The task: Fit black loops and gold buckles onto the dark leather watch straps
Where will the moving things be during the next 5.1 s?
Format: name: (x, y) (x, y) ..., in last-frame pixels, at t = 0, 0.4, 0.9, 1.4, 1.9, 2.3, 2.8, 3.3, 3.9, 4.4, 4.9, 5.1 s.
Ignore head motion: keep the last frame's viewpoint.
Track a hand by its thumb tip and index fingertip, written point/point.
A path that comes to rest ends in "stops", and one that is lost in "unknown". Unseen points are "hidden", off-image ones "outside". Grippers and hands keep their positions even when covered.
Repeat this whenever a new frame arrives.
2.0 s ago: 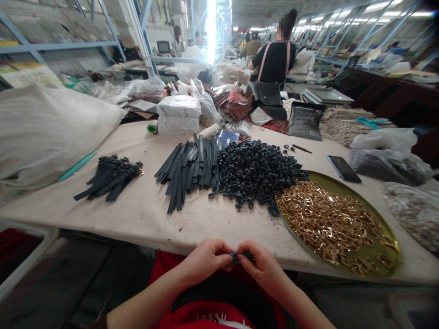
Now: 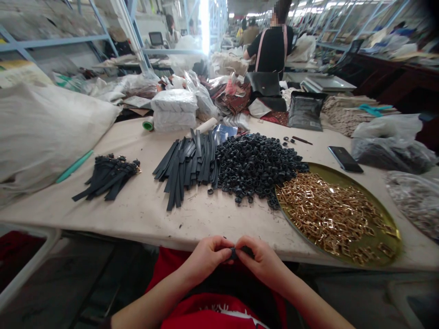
dark leather watch strap with gold buckle: (234, 252) (235, 251) (239, 251) (235, 248) (235, 251) (233, 251) (235, 255) (234, 259) (235, 256) (237, 254) (229, 226) (210, 224)
left hand: (236, 253)/(237, 252) (236, 253)/(240, 254) (234, 254)/(244, 253) (229, 249)/(235, 237) (233, 250)/(232, 267) (231, 255)/(228, 263) (231, 263)/(233, 268) (231, 267)/(229, 274) (234, 264)/(229, 270) (233, 258)/(233, 265) (232, 231)/(226, 234) (212, 193)/(209, 193)
right hand: (238, 252)/(237, 254) (241, 252)/(239, 254) (242, 253)/(238, 250) (239, 249)/(237, 251) (239, 252)/(239, 257) (238, 252)/(239, 254) (238, 251)/(240, 254) (239, 252)/(240, 257) (240, 256)/(239, 258) (242, 258)/(235, 246) (236, 226)/(231, 221) (232, 220)/(232, 219)

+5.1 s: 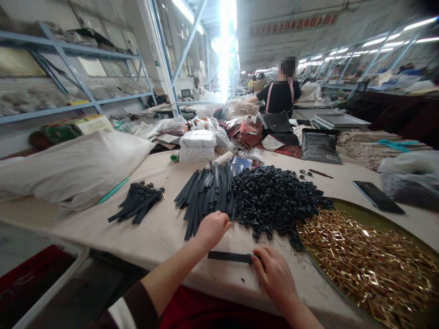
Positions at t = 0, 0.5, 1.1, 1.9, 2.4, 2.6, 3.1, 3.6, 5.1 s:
dark leather watch strap: hidden (219, 199) (234, 277) (245, 256) (258, 264) (260, 267) (261, 258) (263, 266) (252, 258)
small black loop: hidden hidden (256, 233) (254, 250) (262, 263) hidden hidden hidden hidden
left hand: (232, 222)/(229, 223) (216, 208)/(215, 209) (246, 268)/(249, 262) (250, 256)/(248, 270) (258, 270)/(258, 282) (258, 271)/(264, 260) (262, 262)/(261, 266) (266, 271)/(265, 278) (259, 260)/(263, 264)
right hand: (253, 255)/(252, 254) (269, 251)/(268, 244) (258, 236)/(255, 234) (260, 249)/(259, 245) (260, 268)/(261, 264) (268, 266)/(268, 263) (310, 223)/(310, 226) (307, 228)/(306, 228) (266, 247)/(266, 243)

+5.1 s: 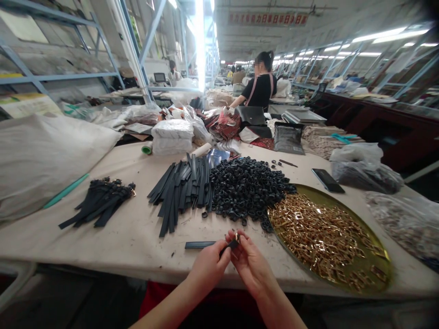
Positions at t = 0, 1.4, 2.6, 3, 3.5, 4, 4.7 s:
dark leather watch strap: (226, 249) (234, 253) (230, 258) (229, 258) (224, 246) (229, 247) (226, 255)
gold buckle: (236, 236) (231, 254) (230, 259) (226, 257) (236, 246) hidden hidden
small black loop: hidden hidden hidden hidden (243, 221) (240, 240) (235, 247)
left hand: (232, 249)/(236, 252) (236, 257)/(234, 266) (230, 267)/(226, 273) (233, 264)/(223, 271) (225, 248)/(226, 252) (233, 246)/(233, 255) (233, 256)/(235, 253)
right hand: (239, 236)/(239, 232) (240, 250)/(239, 252) (232, 258)/(236, 255) (228, 260)/(233, 259) (242, 222)/(245, 225) (243, 240)/(244, 240) (238, 247)/(235, 248)

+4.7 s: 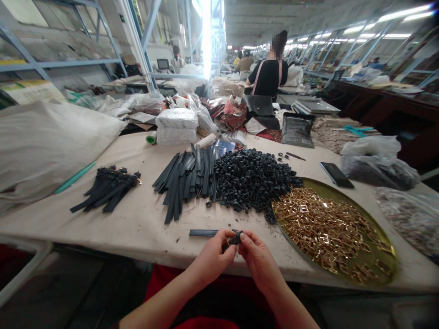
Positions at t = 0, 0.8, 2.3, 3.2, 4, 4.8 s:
dark leather watch strap: (229, 243) (226, 254) (233, 262) (232, 263) stops
small black loop: (238, 236) (234, 257) hidden hidden hidden hidden
left hand: (236, 244)/(238, 242) (232, 257)/(230, 239) (233, 270)/(240, 250) (233, 266)/(226, 282) (236, 267)/(232, 285) (228, 262)/(227, 265)
right hand: (241, 235)/(238, 236) (234, 252)/(231, 254) (236, 255)/(236, 259) (238, 262)/(237, 261) (239, 263)/(238, 261) (243, 263)/(239, 259)

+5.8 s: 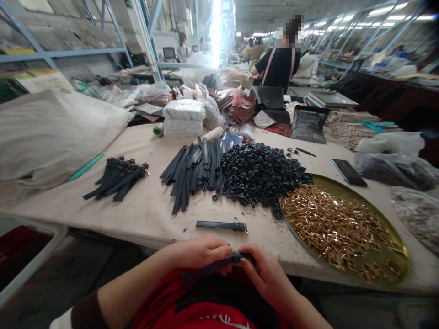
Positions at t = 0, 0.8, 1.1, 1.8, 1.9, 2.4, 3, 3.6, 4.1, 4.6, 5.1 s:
dark leather watch strap: (217, 266) (218, 223) (210, 223) (216, 218) stops
dark leather watch strap: hidden hidden (205, 161) (209, 203) (198, 192) (213, 249) (220, 265) (242, 246) (242, 240) (248, 232) (249, 238)
small black loop: hidden hidden hidden hidden (241, 199) (241, 218) (244, 228) (245, 245) hidden hidden hidden
left hand: (234, 254)/(235, 276) (218, 207)/(216, 209) (212, 179)/(211, 173) (210, 190)/(205, 191) (208, 190)/(210, 191) (237, 220)/(237, 228) (243, 227)/(244, 236) (241, 245)/(243, 257) (240, 245)/(245, 239) (245, 234)/(243, 240) (247, 240)/(244, 247)
right hand: (243, 262)/(238, 257) (229, 218)/(226, 217) (228, 225)/(226, 216) (243, 199)/(242, 195) (242, 199)/(240, 197) (245, 216)/(246, 219) (250, 224)/(249, 231) (247, 243)/(244, 241) (248, 237)/(246, 236) (294, 207)/(290, 205) (296, 211)/(294, 212)

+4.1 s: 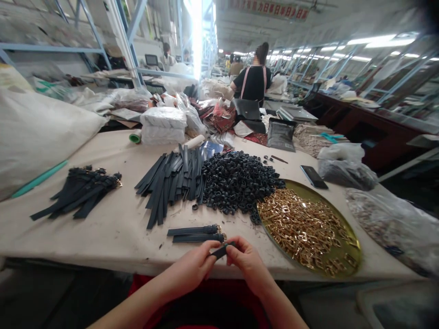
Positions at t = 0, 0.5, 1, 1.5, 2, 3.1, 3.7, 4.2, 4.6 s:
dark leather watch strap: (219, 252) (226, 242) (227, 248) (217, 242) (216, 247) (218, 251) stops
gold buckle: hidden hidden hidden hidden (223, 239) (214, 251) (215, 253) (214, 254) (218, 257)
left hand: (217, 257)/(223, 250) (223, 246)/(221, 251) (224, 252)/(221, 259) (224, 248)/(225, 248) (216, 250)/(217, 260) (221, 254)/(216, 261) stops
right hand: (225, 248)/(224, 247) (269, 213)/(266, 211) (271, 216)/(269, 217) (225, 248)/(225, 253) (226, 240)/(225, 237) (220, 253)/(220, 257) (224, 247)/(222, 255) (221, 248)/(222, 254) (222, 255)/(223, 255)

